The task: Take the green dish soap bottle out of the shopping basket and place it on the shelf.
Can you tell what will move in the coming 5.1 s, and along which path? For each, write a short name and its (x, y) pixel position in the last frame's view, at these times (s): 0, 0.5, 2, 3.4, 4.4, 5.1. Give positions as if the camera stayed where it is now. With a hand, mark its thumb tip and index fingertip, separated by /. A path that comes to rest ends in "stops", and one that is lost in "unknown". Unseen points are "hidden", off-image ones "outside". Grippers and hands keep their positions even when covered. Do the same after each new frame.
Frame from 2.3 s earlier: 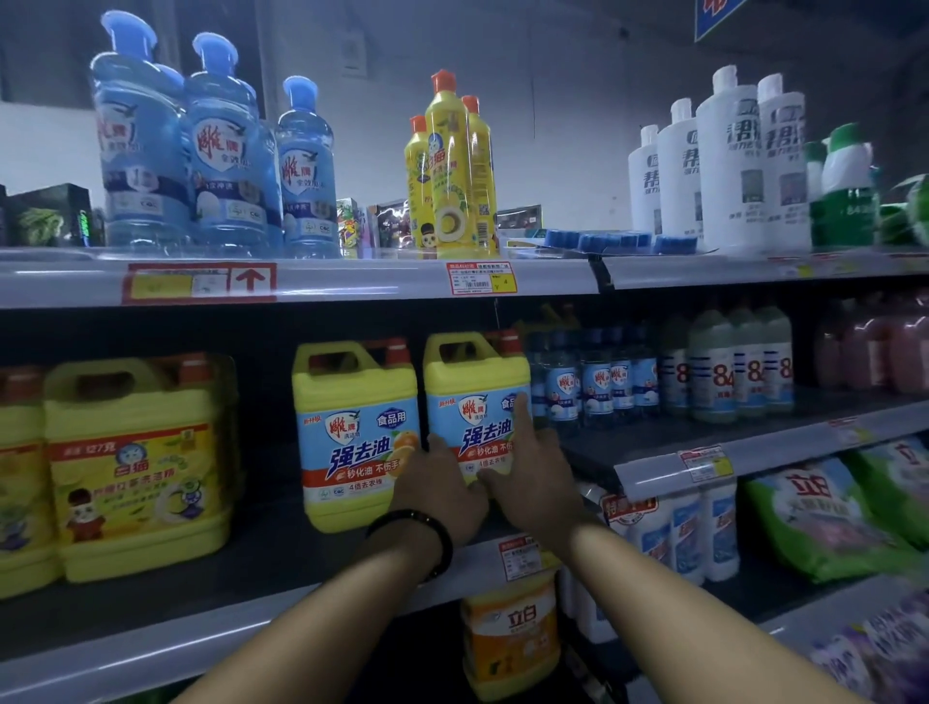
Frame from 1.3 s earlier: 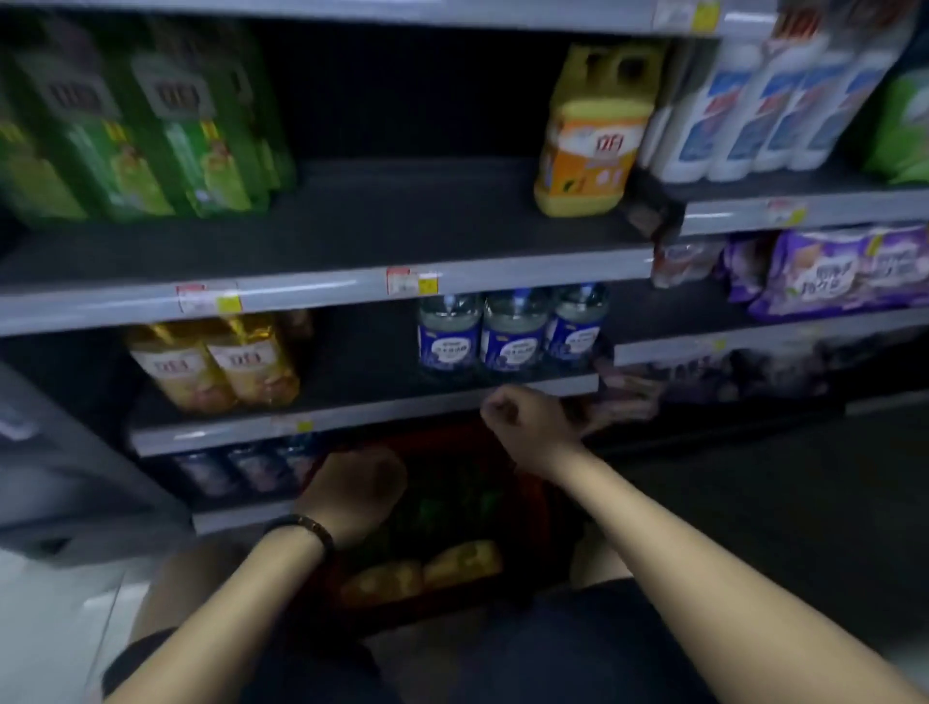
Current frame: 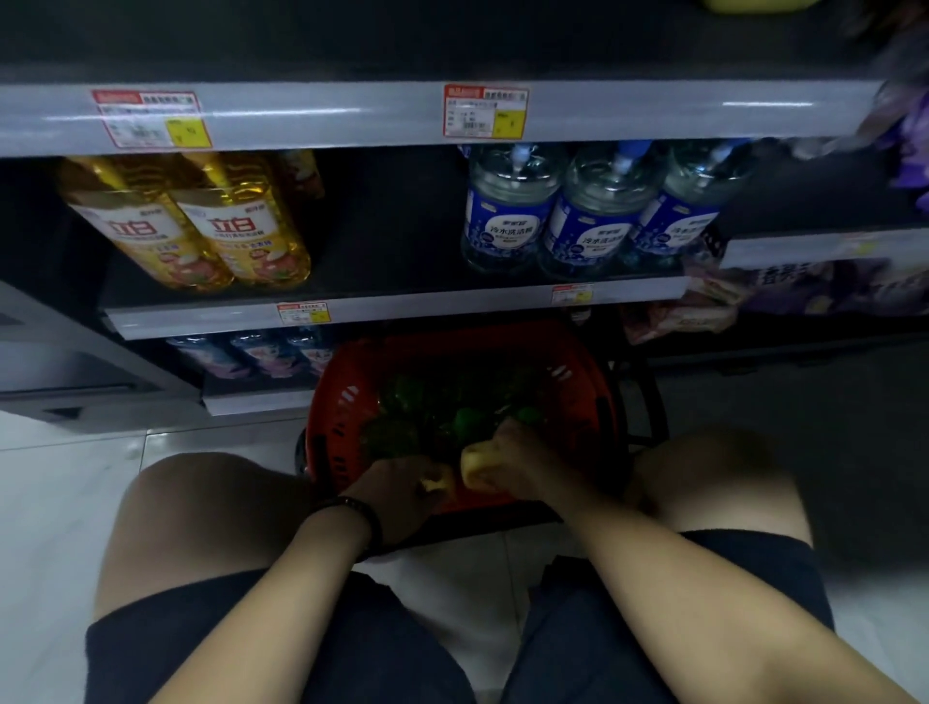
yellow dish soap jug with orange label: (483, 467) (491, 470) outside outside stops
yellow dish soap jug with orange label: (437, 483) (437, 483) (437, 483) (437, 483) (379, 494) (398, 484)
left hand: (443, 489)/(442, 469) (491, 529)/(460, 422) outside (517, 283)/(523, 268) (348, 473)/(353, 471) (340, 457)/(342, 444)
right hand: (483, 469)/(501, 448) (479, 450)/(504, 427) outside (622, 226)/(626, 199) (369, 506)/(388, 474) (396, 491)/(410, 457)

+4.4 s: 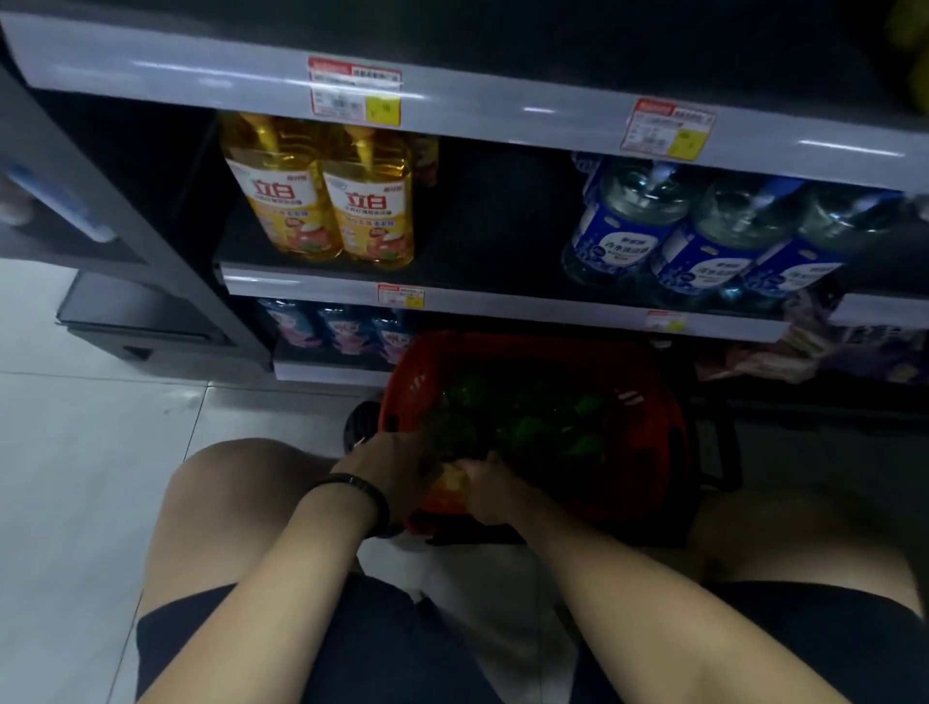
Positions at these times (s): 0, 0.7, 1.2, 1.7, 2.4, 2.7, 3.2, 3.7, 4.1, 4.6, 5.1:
yellow dish soap jug with orange label: (446, 486) (464, 479) (536, 485) (694, 444) outside outside outside outside stops
green dish soap pump bottle: (524, 434) (524, 434) (524, 434) (524, 434) (524, 434) (524, 434) (524, 434) (524, 434) (524, 434) (524, 434) (510, 447)
left hand: (438, 462)/(437, 460) (432, 444)/(431, 431) (503, 507)/(502, 422) (665, 448)/(578, 339) outside outside outside outside (549, 341)/(567, 332) (469, 469)/(479, 449) (477, 470)/(474, 462)
right hand: (439, 497)/(455, 468) (465, 486)/(477, 455) (521, 453)/(538, 443) (763, 296)/(773, 205) outside outside (920, 85)/outside (878, 216)/outside (683, 343)/(693, 301) (560, 446)/(564, 424) (517, 455)/(520, 424)

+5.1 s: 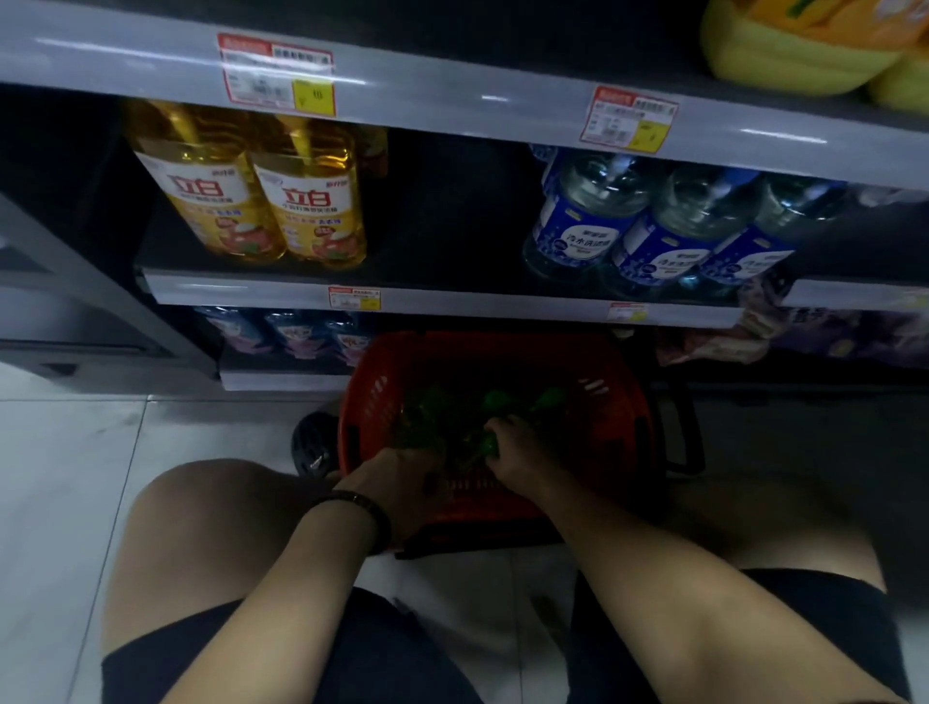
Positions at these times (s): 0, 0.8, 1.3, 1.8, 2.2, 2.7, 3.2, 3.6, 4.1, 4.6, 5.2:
green dish soap pump bottle: (479, 449) (484, 455) (543, 469) (523, 435) (226, 105) outside outside outside outside stops
green dish soap pump bottle: (567, 461) (567, 461) (567, 461) (567, 461) (567, 461) (567, 461) (567, 461) (567, 461) (567, 461) (567, 461) (551, 444)
left hand: (445, 483)/(442, 473) (434, 503)/(430, 467) (537, 529)/(505, 410) (551, 460)/(481, 332) outside outside outside outside outside (504, 412)/(498, 413) (491, 451)/(493, 448)
right hand: (486, 457)/(487, 424) (493, 457)/(495, 432) (554, 472)/(540, 419) (602, 274)/(623, 70) (223, 230)/(254, 36) outside outside outside outside (577, 360)/(583, 353) (569, 454)/(564, 417)

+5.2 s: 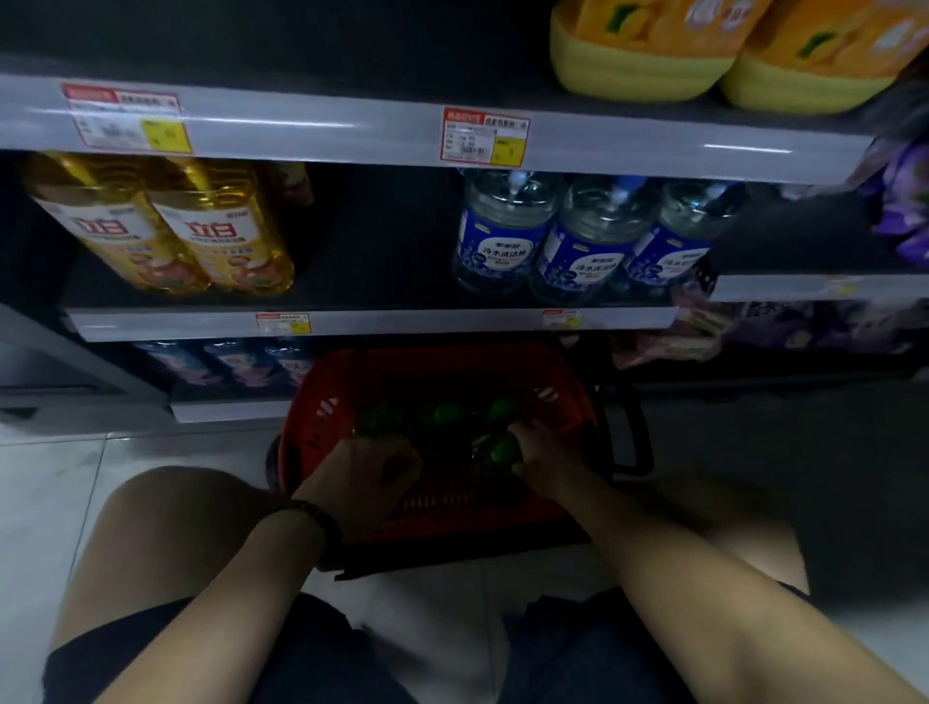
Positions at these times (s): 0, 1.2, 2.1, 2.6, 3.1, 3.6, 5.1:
green dish soap pump bottle: (496, 454) (469, 472) (178, 553) outside outside outside outside
left hand: (412, 466)/(417, 463) (420, 493)/(416, 452) (200, 453)/(221, 313) outside outside outside (326, 450)/(331, 430)
right hand: (515, 463)/(511, 426) (477, 461)/(489, 432) (223, 74)/(332, 10) outside outside outside (411, 433)/(414, 419)

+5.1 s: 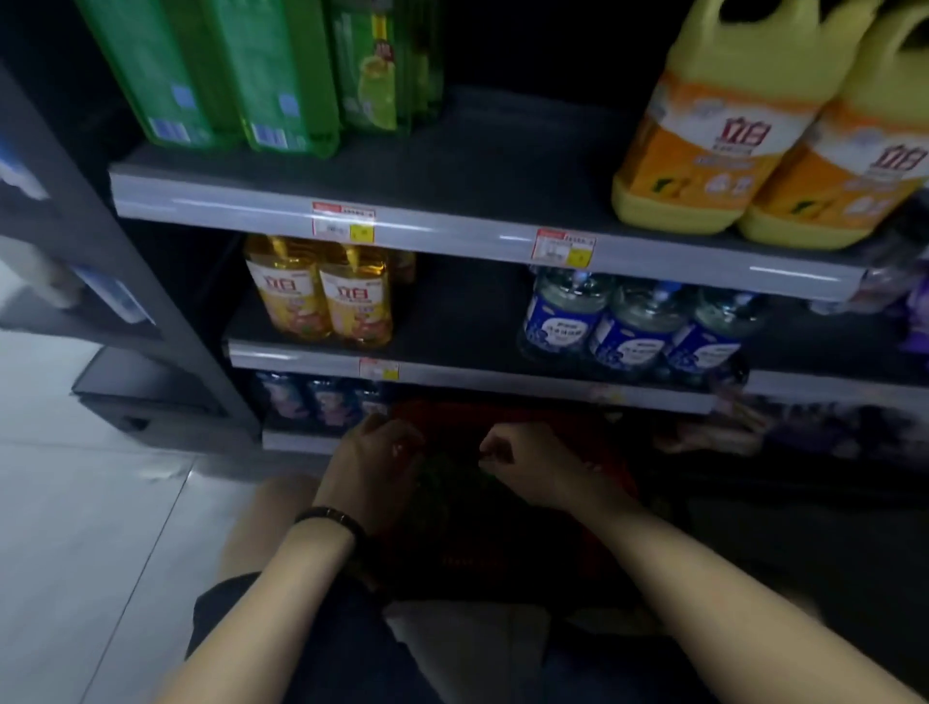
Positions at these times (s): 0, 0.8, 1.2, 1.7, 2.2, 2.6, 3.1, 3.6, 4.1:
green dish soap pump bottle: hidden (406, 500) (408, 501) (419, 492) (457, 467) (465, 401) (414, 230) (388, 80) (372, 58)
left hand: (418, 460)/(423, 446) (379, 462)/(369, 470) (386, 459)/(374, 468) (392, 488)/(382, 473) (449, 522)/(444, 444) (482, 419)/(446, 364) (418, 167)/(413, 198) (362, 103)/(338, 53) (359, 132)/(309, 48)
right hand: (480, 462)/(482, 452) (409, 506)/(413, 492) (386, 484)/(406, 482) (432, 498)/(428, 483) (447, 443)/(480, 403) (488, 298)/(518, 230) (411, 224)/(424, 195) (375, 60)/(409, 47) (367, 83)/(389, 37)

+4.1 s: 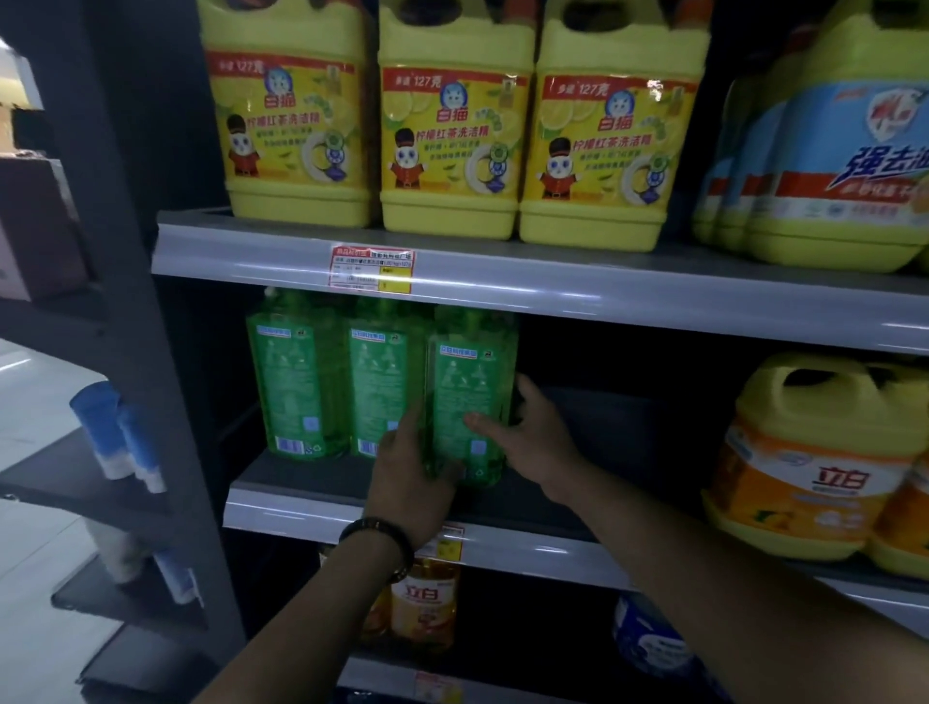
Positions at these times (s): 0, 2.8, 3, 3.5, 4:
left hand: (457, 459)/(421, 394) outside outside outside outside/(673, 700)
right hand: (467, 419)/(485, 382) outside outside outside (773, 666)/(723, 562)

